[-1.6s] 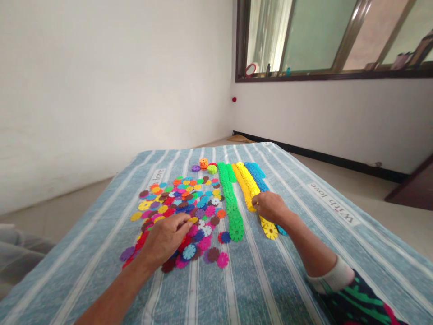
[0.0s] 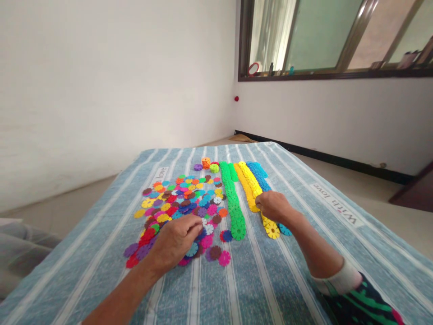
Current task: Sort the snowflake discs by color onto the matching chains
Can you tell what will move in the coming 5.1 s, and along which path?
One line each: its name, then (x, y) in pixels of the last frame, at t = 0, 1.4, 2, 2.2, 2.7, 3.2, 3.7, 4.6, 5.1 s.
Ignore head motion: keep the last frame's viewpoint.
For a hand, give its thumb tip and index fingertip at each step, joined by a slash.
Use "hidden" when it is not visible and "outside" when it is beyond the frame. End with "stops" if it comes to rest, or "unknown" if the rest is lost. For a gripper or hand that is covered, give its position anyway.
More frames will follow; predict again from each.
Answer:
golden yellow snowflake disc: hidden hidden hidden (183, 227) (190, 230) (191, 234) (211, 240) (258, 211) hidden
left hand: (202, 226)/(204, 230) (166, 230)/(169, 235) (183, 230)/(189, 228) (182, 230)/(188, 227) (188, 229)/(191, 230) (190, 232)/(193, 229) (205, 241)/(209, 234) (189, 233)/(188, 237) (193, 237)/(195, 235)
right hand: (261, 204)/(260, 207) (209, 277)/(217, 284) (206, 286)/(214, 291) (205, 285)/(213, 291) (205, 286)/(214, 291) (209, 266)/(214, 274) (220, 237)/(220, 243) (264, 209)/(263, 211) (250, 213)/(252, 214)

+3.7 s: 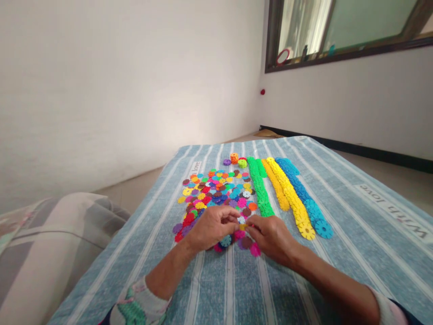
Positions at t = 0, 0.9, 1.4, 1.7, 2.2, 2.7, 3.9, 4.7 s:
golden yellow snowflake disc: (242, 227) (287, 205) hidden hidden hidden hidden hidden hidden
golden yellow snowflake disc: hidden hidden hidden hidden (230, 218) (229, 220) (288, 206) (287, 209)
left hand: (238, 226)/(240, 221) (222, 218)/(220, 222) (225, 222)/(227, 220) (226, 221)/(225, 224) (230, 222)/(230, 223) (227, 220)/(228, 221) (231, 211)/(233, 218) (212, 213)/(213, 217)
right hand: (251, 225)/(250, 231) (294, 204)/(293, 206) (279, 207)/(281, 208) (274, 210)/(276, 210) (270, 215)/(273, 216) (266, 219)/(269, 222) (295, 202)/(291, 205) (270, 214)/(275, 218)

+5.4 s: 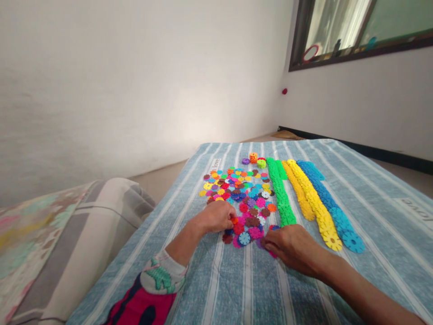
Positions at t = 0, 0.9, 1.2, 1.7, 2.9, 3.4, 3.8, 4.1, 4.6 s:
orange snowflake disc: (234, 219) (274, 223) (309, 206) (308, 212) (308, 212) (272, 236) (257, 235) stops
left hand: (229, 225)/(231, 227) (260, 229)/(262, 236) (257, 223)/(257, 229) (256, 224)/(257, 232) (250, 216)/(251, 223) (235, 205)/(235, 211) (233, 207)/(234, 213) (234, 208)/(234, 214) (220, 204)/(222, 210)
right hand: (269, 243)/(272, 251) (281, 220)/(284, 230) (314, 203)/(316, 210) (318, 207)/(316, 209) (308, 212)/(308, 213) (275, 231)/(278, 241) (274, 217)/(276, 228) (275, 215)/(276, 226) (259, 246)/(265, 260)

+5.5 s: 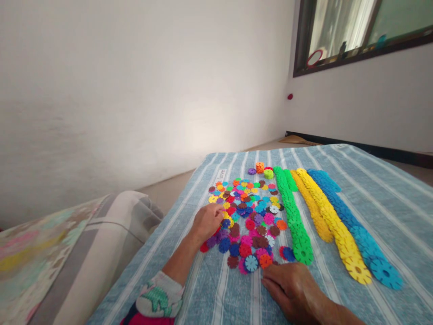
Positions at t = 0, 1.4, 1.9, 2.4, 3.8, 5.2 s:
golden yellow snowflake disc: hidden hidden (230, 223) (269, 249) (332, 224) hidden
left hand: (221, 215)/(225, 214) (214, 221)/(217, 223) (230, 227)/(230, 226) (263, 251)/(262, 253) (219, 221)/(217, 221) (227, 232)/(225, 224)
right hand: (267, 279)/(272, 294) (266, 279)/(272, 294) (266, 278)/(273, 294) (271, 259)/(268, 261) (330, 225)/(329, 231) (308, 237)/(312, 244)

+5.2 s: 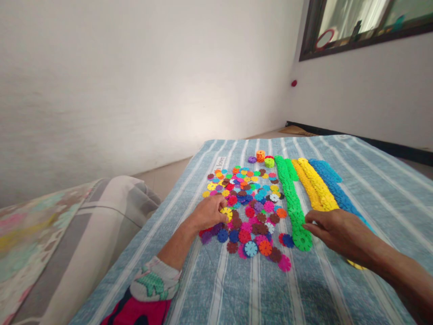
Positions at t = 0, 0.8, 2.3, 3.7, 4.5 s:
bright yellow snowflake disc: (226, 215) (282, 241) (364, 243) (356, 251) (360, 254)
left hand: (225, 218)/(223, 211) (278, 242)/(276, 245) (269, 235)/(269, 243) (266, 231)/(266, 240) (267, 232)/(266, 239)
right hand: (306, 224)/(310, 231) (290, 238)/(290, 251) (367, 241)/(364, 246) (354, 256)/(360, 262) (362, 259)/(365, 254)

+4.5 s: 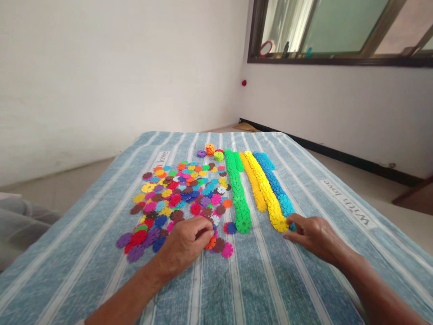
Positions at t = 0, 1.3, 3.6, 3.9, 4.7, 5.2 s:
bright yellow snowflake disc: hidden hidden (153, 184) (192, 201) (285, 225) (282, 227)
left hand: (210, 233)/(210, 240) (139, 196)/(143, 199) (154, 183)/(152, 181) (193, 200)/(190, 196) (229, 225)/(230, 226) (229, 228)/(231, 231)
right hand: (285, 233)/(287, 228) (244, 283)/(258, 286) (201, 281)/(209, 283) (215, 234)/(212, 226) (293, 225)/(293, 232) (289, 228)/(280, 220)

